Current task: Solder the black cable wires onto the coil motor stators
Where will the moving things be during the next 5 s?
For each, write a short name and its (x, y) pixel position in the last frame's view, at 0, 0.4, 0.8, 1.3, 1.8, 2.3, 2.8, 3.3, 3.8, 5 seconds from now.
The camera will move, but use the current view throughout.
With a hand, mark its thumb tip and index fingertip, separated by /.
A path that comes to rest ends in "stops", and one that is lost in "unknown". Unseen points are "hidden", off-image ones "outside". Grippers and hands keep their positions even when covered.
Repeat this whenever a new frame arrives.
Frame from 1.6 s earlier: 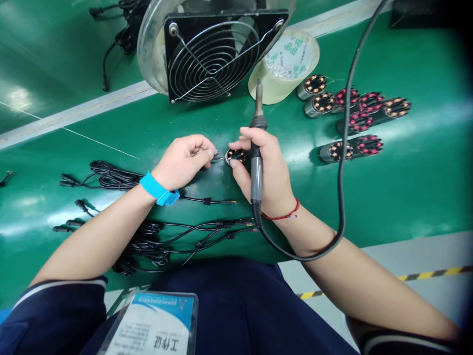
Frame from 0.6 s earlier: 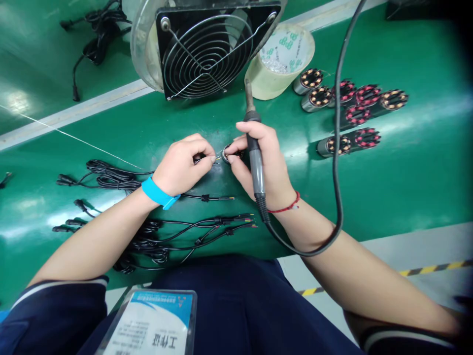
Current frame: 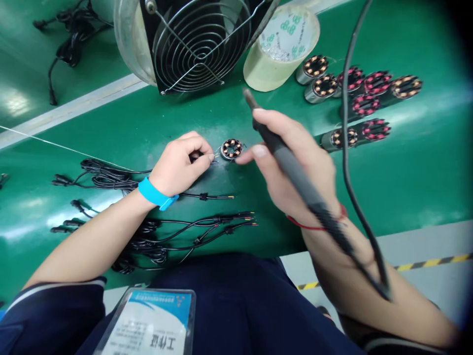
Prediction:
soldering iron: (292, 170) (320, 205) (314, 204) (313, 202) (303, 191) (254, 166) (246, 164) (243, 169) (254, 168) (250, 172)
thin silver solder wire: (70, 150) (78, 154) (85, 155) (88, 158) (83, 155) (82, 153) (80, 152) (71, 149) (68, 146) (83, 138)
right hand: (253, 150)/(251, 114) (259, 188)/(270, 174) (255, 190)/(266, 175) (256, 189)/(267, 173) (260, 174)/(264, 140) (230, 161)/(228, 133) (228, 158)/(223, 134) (226, 164)/(220, 138) (225, 164)/(232, 136) (229, 161)/(219, 142)

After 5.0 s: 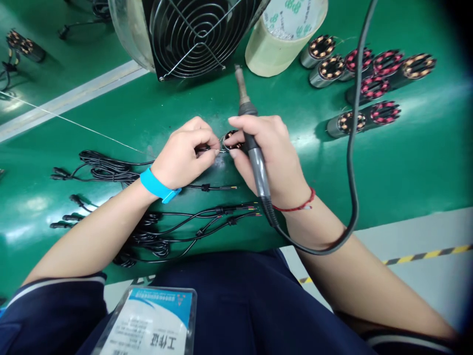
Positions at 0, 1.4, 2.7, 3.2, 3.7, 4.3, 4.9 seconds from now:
soldering iron: (256, 158) (315, 211) (251, 156) (256, 156) (248, 155) (251, 153) (255, 153)
bundled black cable: (106, 163) (118, 161) (113, 160) stops
thin silver solder wire: (78, 124) (110, 137) (95, 129) (97, 133) (78, 141) (79, 146) (78, 146)
left hand: (214, 151)/(216, 156) (215, 148)/(215, 154) (215, 147)/(217, 155) (220, 149)/(223, 152) (213, 150)/(209, 153) stops
right hand: (233, 148)/(222, 126) (253, 189)/(267, 172) (235, 150)/(219, 131) (234, 148)/(225, 128) (228, 144)/(219, 120) (225, 142)/(225, 120) (222, 147)/(224, 120)

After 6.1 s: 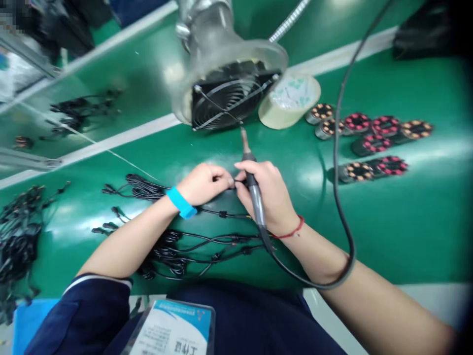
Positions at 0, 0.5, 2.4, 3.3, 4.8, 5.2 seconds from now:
soldering iron: (254, 195) (277, 190) (280, 192) (346, 183) (256, 193) (256, 195)
copper coil motor stator: (239, 183) (200, 136) stops
copper coil motor stator: (355, 173) (355, 173) hidden (312, 165) (241, 187) (240, 186)
bundled black cable: (146, 195) (146, 195) (146, 195) (146, 195) (146, 218) (146, 218)
thin silver solder wire: (103, 148) (85, 137) (127, 130) (118, 154) (115, 157) (115, 160)
left hand: (232, 183)/(232, 190) (180, 136)/(178, 133) (252, 194)/(248, 194) (229, 187)/(229, 192) (232, 177)/(225, 192) (232, 175)/(225, 185)
right hand: (239, 181)/(232, 168) (253, 178)/(257, 160) (249, 190)/(249, 170) (323, 177)/(315, 158) (239, 193)/(236, 172) (238, 195)/(234, 173)

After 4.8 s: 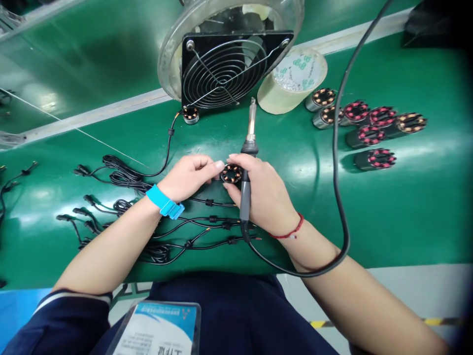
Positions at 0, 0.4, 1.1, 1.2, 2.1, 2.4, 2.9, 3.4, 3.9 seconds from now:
soldering iron: (246, 182) (247, 185) (247, 188) (249, 188) (279, 183) (278, 183) (273, 188) (272, 195) (267, 180)
thin silver solder wire: (81, 131) (81, 134) (82, 124) (81, 124) (83, 126) (83, 130) (88, 119) (84, 130) (90, 131)
left hand: (222, 164)/(214, 180) (222, 162)/(215, 172) (219, 168)/(214, 174) (217, 167)/(213, 175) (222, 185)/(219, 187) (224, 168)/(220, 177) (227, 179)/(218, 188) (228, 191)/(224, 192) (216, 178)/(216, 182)
right hand: (229, 182)/(227, 159) (227, 184)/(225, 159) (230, 186)/(223, 162) (233, 185)/(225, 160) (238, 178)/(255, 145) (234, 182)/(251, 149) (232, 186)/(251, 152) (230, 191)/(243, 162) (243, 174)/(249, 145)

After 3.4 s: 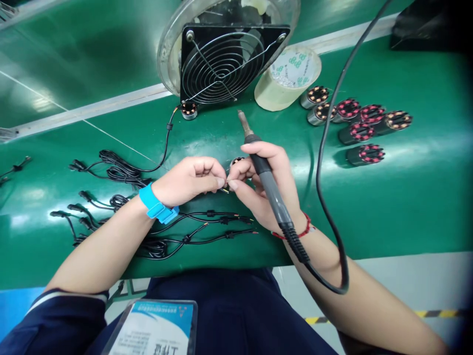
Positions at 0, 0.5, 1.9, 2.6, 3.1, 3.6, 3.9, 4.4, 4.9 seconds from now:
soldering iron: (269, 185) (263, 174) (310, 186) (254, 178) (246, 177) (251, 179) (257, 175) (262, 173) (258, 175)
bundled black cable: (120, 203) (121, 201) (132, 200) (128, 200) (122, 202) stops
thin silver solder wire: (81, 119) (87, 122) (115, 144) (109, 140) (93, 129) (90, 119) (90, 121) (96, 118) (98, 112)
left hand: (226, 185)/(222, 185) (214, 173)/(214, 176) (211, 171)/(213, 176) (209, 172)/(213, 175) (211, 170)/(213, 174) (211, 166)/(210, 166) (214, 164)/(212, 167) (219, 169)/(215, 174) (212, 174)/(214, 178)
right hand: (228, 184)/(241, 154) (241, 168)/(247, 139) (268, 172)/(262, 174) (231, 172)/(225, 150) (231, 169)/(219, 147) (229, 174)/(224, 148) (227, 174)/(231, 146) (224, 171)/(236, 141) (227, 175)/(229, 146)

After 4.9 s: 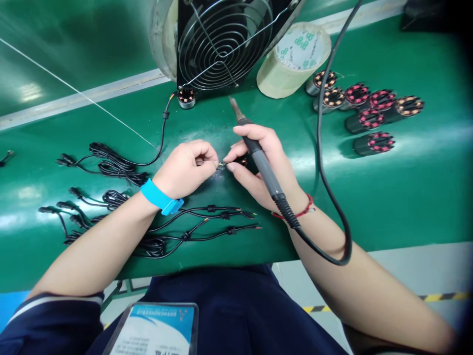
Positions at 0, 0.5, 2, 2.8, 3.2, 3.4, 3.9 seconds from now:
soldering iron: (262, 166) (255, 166) (322, 176) (265, 172) (253, 168) (257, 166) (258, 167)
bundled black cable: (114, 199) (116, 199) (125, 197) (122, 197) (120, 198) stops
thin silver solder wire: (81, 95) (92, 104) (115, 121) (107, 118) (101, 117) (99, 115) (95, 114)
left hand: (212, 166)/(214, 170) (210, 163)/(213, 168) (210, 161)/(212, 166) (208, 162)/(212, 166) (211, 158)/(216, 162) (211, 156)/(213, 157) (213, 153)/(214, 155)
right hand: (228, 167)/(231, 134) (226, 160)/(225, 130) (279, 161)/(265, 166) (234, 165)/(232, 139) (234, 161)/(225, 137) (232, 162)/(230, 132) (230, 163)/(229, 134)

